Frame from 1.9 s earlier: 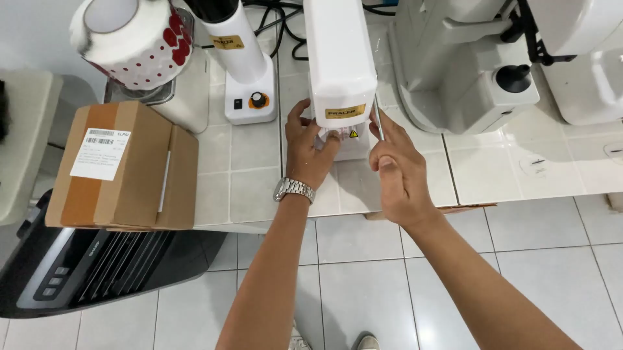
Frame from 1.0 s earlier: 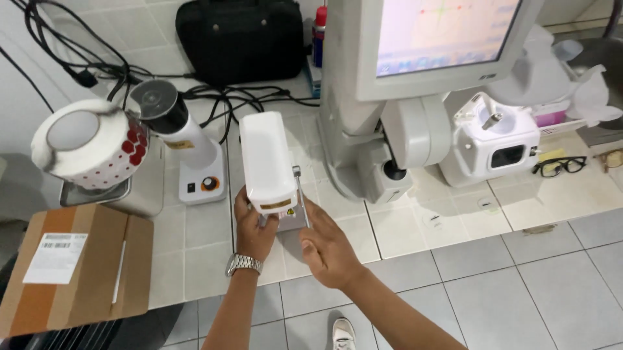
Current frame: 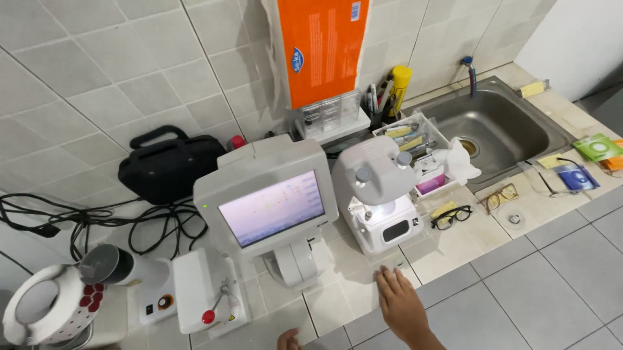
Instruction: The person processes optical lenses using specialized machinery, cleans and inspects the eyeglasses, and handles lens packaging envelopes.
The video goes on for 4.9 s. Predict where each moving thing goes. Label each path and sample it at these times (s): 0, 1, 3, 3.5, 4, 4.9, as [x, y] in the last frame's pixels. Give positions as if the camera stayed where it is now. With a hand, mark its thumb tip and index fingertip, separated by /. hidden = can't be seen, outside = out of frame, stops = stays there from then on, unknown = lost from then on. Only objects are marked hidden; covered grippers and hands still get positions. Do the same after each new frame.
left hand: [291, 334]/[297, 326] [364, 299]/[366, 291] unknown
right hand: [379, 294]/[376, 271] [414, 289]/[398, 271] unknown

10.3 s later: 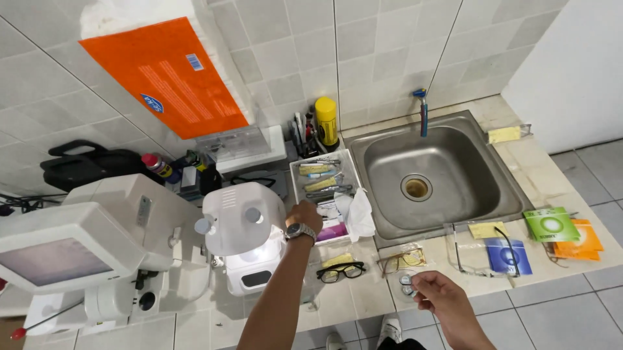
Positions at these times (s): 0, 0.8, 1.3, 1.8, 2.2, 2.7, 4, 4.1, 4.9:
clear eyeglass lens: [407, 286] [354, 312] [366, 311] [333, 310] [317, 314] [325, 297] [351, 294] [376, 289] [357, 292]
small round lens block: [408, 289] [385, 301] [366, 312] [333, 311] hidden hidden hidden [377, 290] [358, 293]
small white tissue: hidden [352, 313] [360, 331] [352, 323] [325, 304] [328, 296] [304, 217] stops
black-framed eyeglasses: [341, 272] [341, 272] [341, 272] [341, 272] [341, 272] [341, 272] [341, 272] [341, 272] [341, 294]
left hand: [315, 216]/[313, 218] [354, 321]/[357, 306] [353, 321]/[353, 304] [332, 325]/[324, 318] [319, 323]/[314, 313] [313, 300]/[309, 299] [349, 300]/[346, 291] [351, 292]/[341, 274] [343, 308]/[336, 306]
right hand: [417, 280]/[414, 283] [364, 316]/[358, 317] [382, 310]/[383, 302] [355, 312]/[350, 296] [332, 319]/[319, 294] [329, 309]/[335, 305] [360, 292]/[357, 289] [383, 287]/[380, 283] [366, 291]/[364, 284]

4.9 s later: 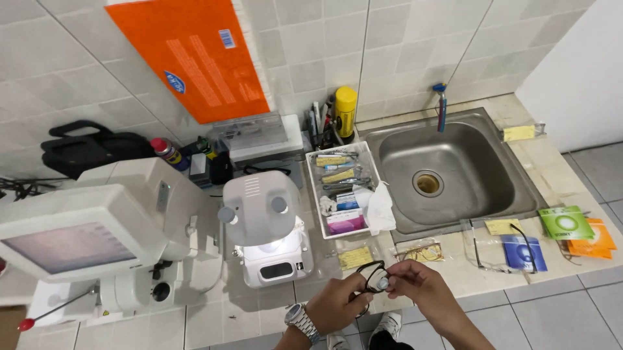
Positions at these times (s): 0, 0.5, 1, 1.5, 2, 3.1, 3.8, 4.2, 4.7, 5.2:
clear eyeglass lens: [382, 282] [367, 289] [368, 294] [362, 291] [366, 288] [362, 286] [363, 289] [371, 258] [374, 273] [372, 281]
small round lens block: [383, 283] [368, 290] [369, 295] [363, 291] [366, 288] [362, 286] [363, 290] [371, 258] [373, 274] [368, 266]
black-framed eyeglasses: [370, 283] [354, 297] [355, 303] [354, 299] [360, 286] [355, 288] [355, 290] [376, 267] [380, 265] [375, 265]
left hand: [372, 297]/[364, 296] [355, 301]/[353, 300] [356, 308]/[353, 305] [352, 300]/[350, 300] [353, 295]/[353, 297] [354, 299]/[350, 299] [354, 300]/[351, 303] [351, 269]/[349, 255] [368, 268]/[370, 266] [363, 277]/[363, 280]
right hand: [391, 281]/[388, 274] [376, 283]/[373, 275] [373, 287]/[373, 281] [376, 293]/[373, 282] [380, 287]/[377, 286] [361, 303]/[368, 278] [361, 304]/[368, 287] [378, 268]/[372, 254] [379, 273]/[375, 271] [374, 277]/[373, 281]

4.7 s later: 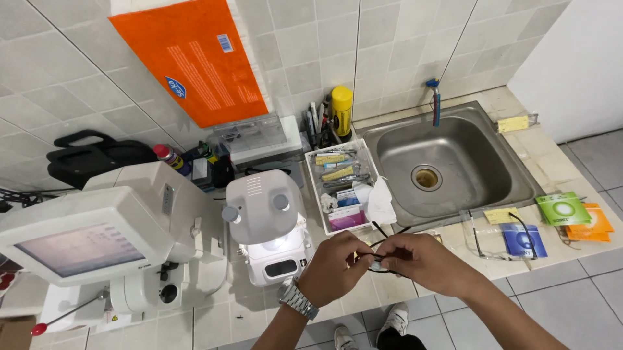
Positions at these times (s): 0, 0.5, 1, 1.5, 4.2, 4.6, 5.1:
clear eyeglass lens: [377, 263] [376, 271] [367, 249] [366, 252] [338, 301] [333, 324] [344, 325]
small round lens block: [376, 264] [371, 258] [367, 251] [367, 252] [337, 301] [334, 324] [347, 326]
black-framed eyeglasses: [383, 255] [377, 255] [362, 263] [347, 255] [336, 325] [334, 349] outside
metal pliers: hidden hidden hidden hidden [447, 325] [402, 316] [384, 305]
left hand: [371, 258]/[373, 257] [367, 267]/[366, 270] [356, 257]/[360, 261] [331, 220]/[352, 241] [335, 319]/[341, 318] [331, 345]/[342, 344] [345, 337]/[352, 343]
right hand: [382, 263]/[378, 262] [377, 268]/[376, 271] [372, 263]/[374, 262] [379, 257]/[378, 256] [475, 346]/[426, 280] [396, 340]/[382, 283] [407, 310]/[357, 290]

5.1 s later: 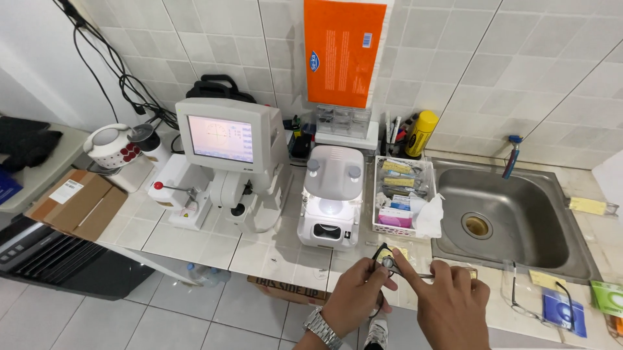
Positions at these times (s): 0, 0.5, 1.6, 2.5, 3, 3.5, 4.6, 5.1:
clear eyeglass lens: [386, 262] [386, 257] [378, 264] [404, 270] hidden hidden hidden hidden
small round lens block: [387, 262] [388, 258] [381, 261] [491, 298] [442, 270] [404, 241] [301, 242] [300, 221]
black-framed eyeglasses: [380, 278] [385, 278] [378, 285] [390, 262] [391, 252] stops
metal pliers: [417, 274] [409, 265] [403, 267] [494, 314] [455, 279] hidden [394, 151] [383, 140]
left hand: [384, 268]/[386, 279] [386, 265]/[388, 278] [378, 271]/[388, 268] [393, 279]/[400, 276] [446, 274]/[445, 256] [409, 244]/[404, 236] [297, 240]/[297, 238] [297, 221]/[300, 217]
right hand: [435, 288]/[397, 252] [434, 269]/[416, 252] [409, 264]/[419, 271] [471, 311]/[469, 336] [431, 291]/[441, 314] unknown

